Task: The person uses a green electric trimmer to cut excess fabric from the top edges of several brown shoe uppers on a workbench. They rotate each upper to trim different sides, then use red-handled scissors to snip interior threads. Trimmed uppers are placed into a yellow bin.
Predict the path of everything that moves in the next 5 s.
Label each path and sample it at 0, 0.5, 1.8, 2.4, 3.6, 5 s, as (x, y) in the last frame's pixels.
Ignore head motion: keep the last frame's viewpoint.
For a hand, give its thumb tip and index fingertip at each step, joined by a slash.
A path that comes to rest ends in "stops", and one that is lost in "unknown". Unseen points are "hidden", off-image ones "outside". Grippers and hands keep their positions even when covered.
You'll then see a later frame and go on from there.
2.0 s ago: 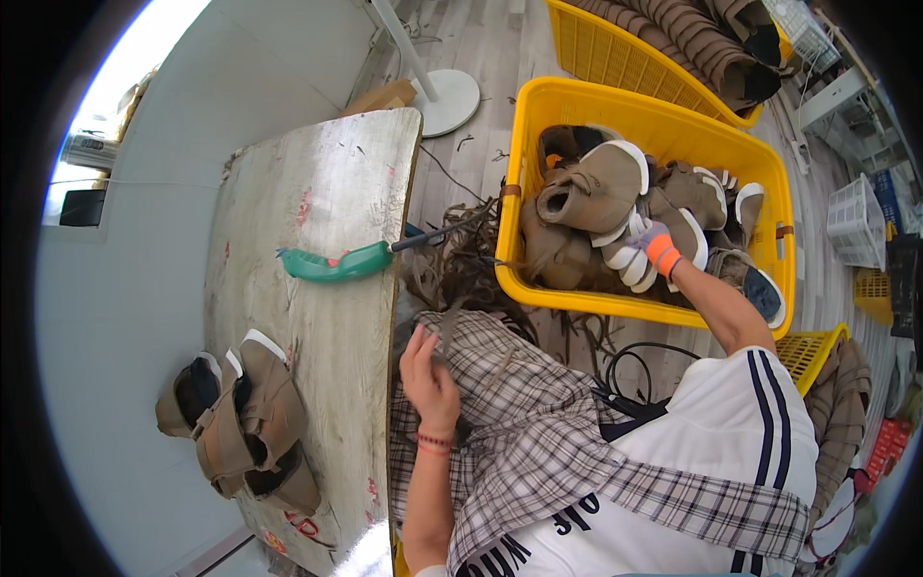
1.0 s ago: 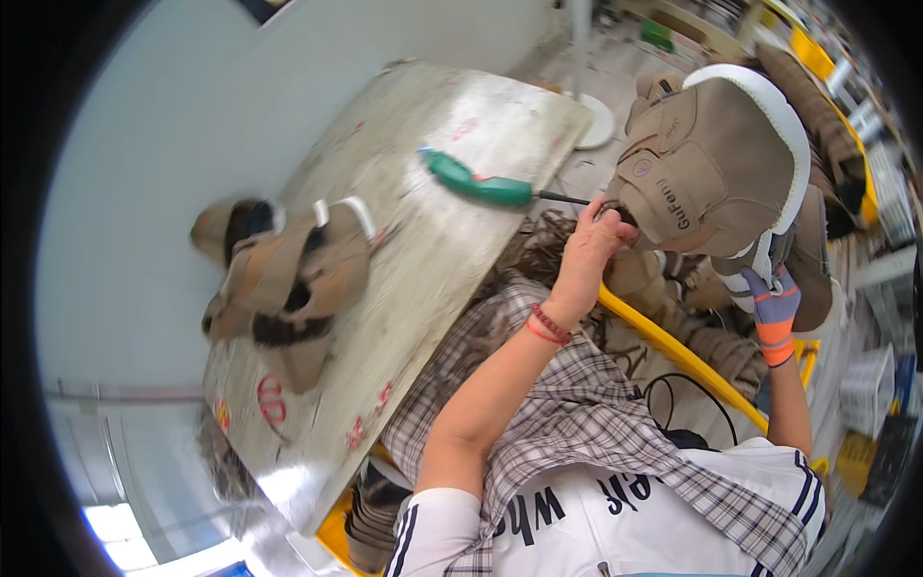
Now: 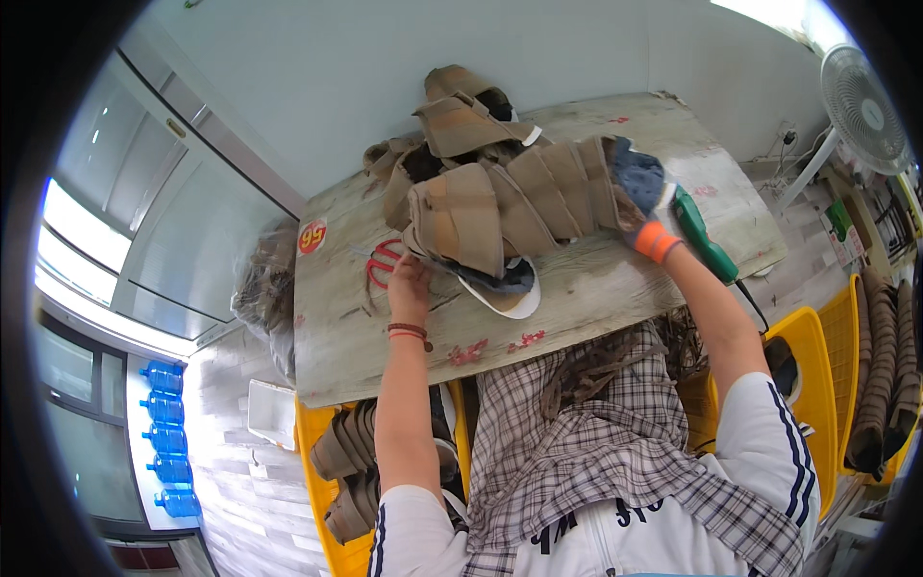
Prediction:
green electric trimmer: (699, 235) (696, 241) (730, 340) (703, 377) (669, 416) (700, 289)
stack of brown shoe uppers: (531, 202) (563, 225) stops
brown shoe upper: hidden (387, 264) (470, 341) (491, 347) (496, 327) (370, 292)
left hand: (412, 262)/(417, 253) (350, 248)/(355, 241) (299, 318)/(367, 262) (347, 314)/(406, 269) (442, 342)/(430, 292) (391, 347)/(378, 327)
right hand: (612, 230)/(605, 221) (656, 245)/(662, 238) (672, 306)/(701, 257) (657, 336)/(677, 286) (603, 355)/(610, 299) (666, 289)/(672, 272)

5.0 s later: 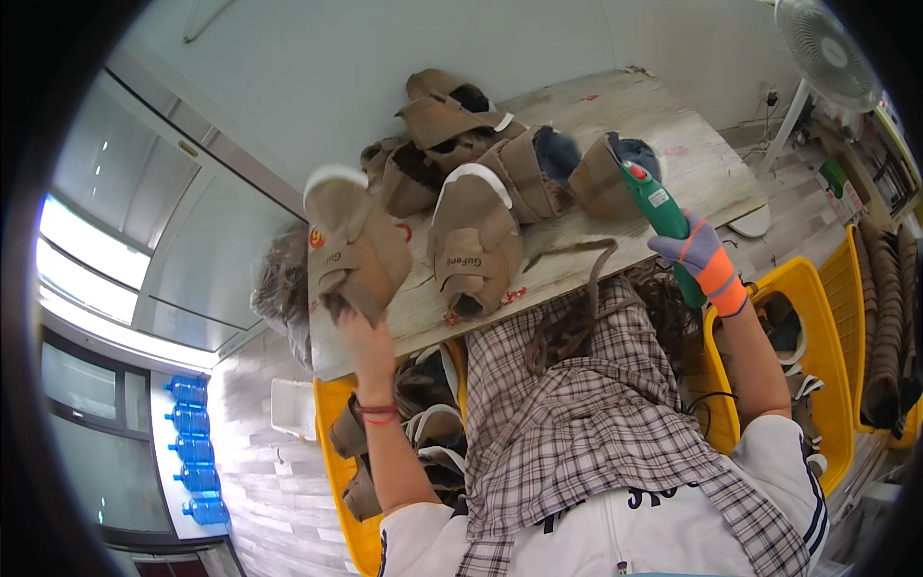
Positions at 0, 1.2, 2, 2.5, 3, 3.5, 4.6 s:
green electric trimmer: (659, 211) (572, 264) (566, 284) (545, 273) (531, 259) (545, 236) (615, 216)
brown shoe upper: (355, 248) hidden (365, 290) stops
brown shoe upper: (473, 245) (404, 265) (446, 266) (430, 243) (438, 221) (443, 210) (366, 211)
left hand: (387, 315)/(375, 297) (331, 286)/(344, 265) (381, 276)/(398, 260) (380, 284)/(383, 256) (429, 285)/(414, 249) (485, 270)/(481, 255) (380, 253)/(368, 236)
right hand: (649, 238)/(657, 224) (581, 292)/(591, 237) (576, 311)/(582, 257) (553, 306)/(559, 254) (539, 298)/(541, 244) (547, 277)/(560, 230) (612, 237)/(619, 231)

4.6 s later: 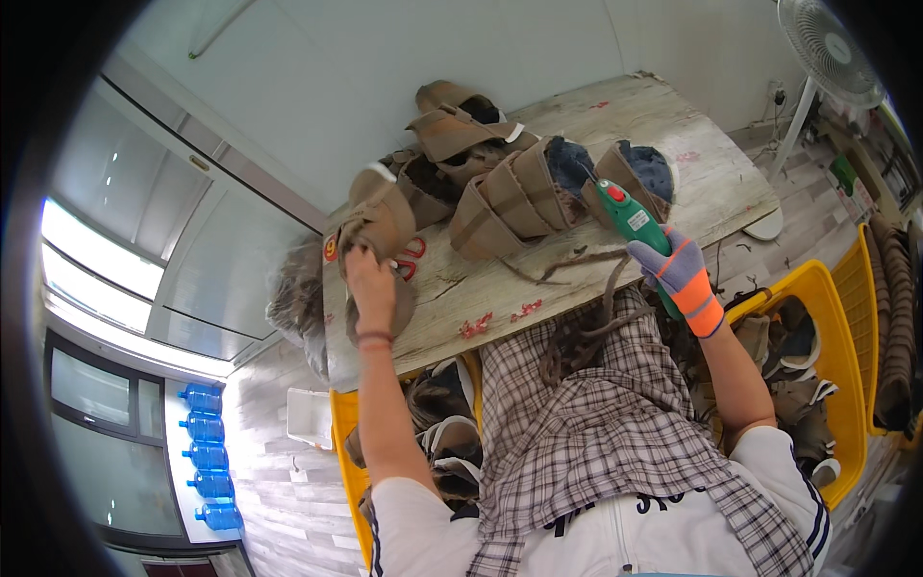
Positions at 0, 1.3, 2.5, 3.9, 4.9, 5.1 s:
green electric trimmer: (635, 224) (583, 273) (551, 293) (561, 243) (642, 232) (643, 237)
stack of brown shoe uppers: (519, 198) (519, 198) (519, 198) (519, 198) (519, 198) (552, 201)
brown shoe upper: (376, 221) hidden hidden (379, 262) stops
brown shoe upper: hidden (421, 271) (433, 279) (469, 239) (431, 194) (431, 194)
left hand: (393, 264)/(380, 247) (350, 279)/(361, 265) (395, 312)/(384, 276) (502, 326)/(507, 302) (478, 244)/(474, 240) (504, 224)/(508, 219)
right hand: (632, 246)/(639, 239) (593, 307)/(606, 252) (559, 330)/(565, 271) (564, 278)/(573, 261) (639, 256)/(646, 246) (637, 262)/(650, 247)

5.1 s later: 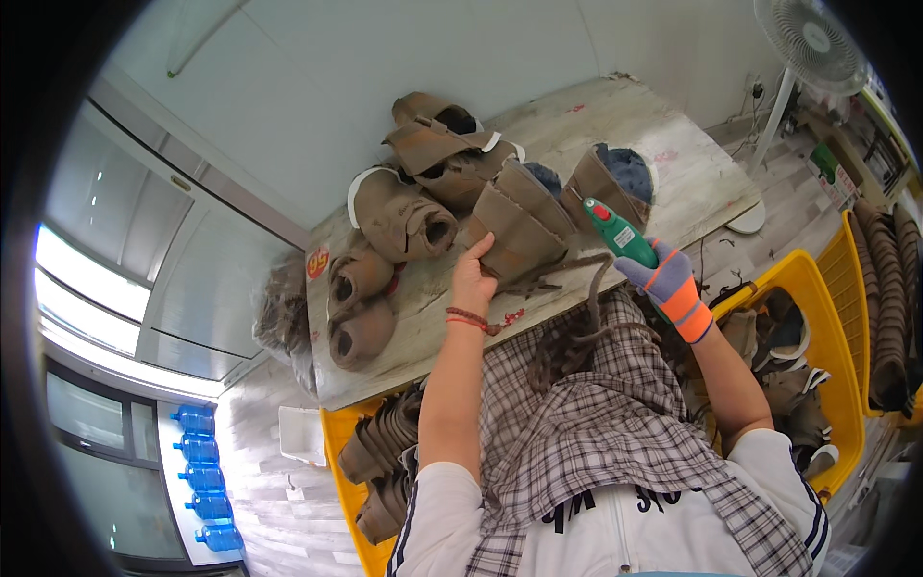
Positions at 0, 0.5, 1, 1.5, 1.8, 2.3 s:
green electric trimmer: (623, 238) (584, 258) (557, 273) (553, 286) (545, 297) (534, 295)
brown shoe upper: (508, 241) (365, 240) (395, 281) (409, 281) (410, 285) (396, 274)
left hand: (482, 233)/(486, 228) (306, 253)/(314, 236) (324, 296)/(339, 278) (344, 295)/(361, 277) (344, 304)/(357, 283) (345, 323)/(342, 290)
right hand: (619, 264)/(631, 247) (585, 291)/(601, 244) (567, 300)/(578, 246) (564, 314)/(572, 260) (552, 327)/(563, 269) (540, 334)/(548, 270)

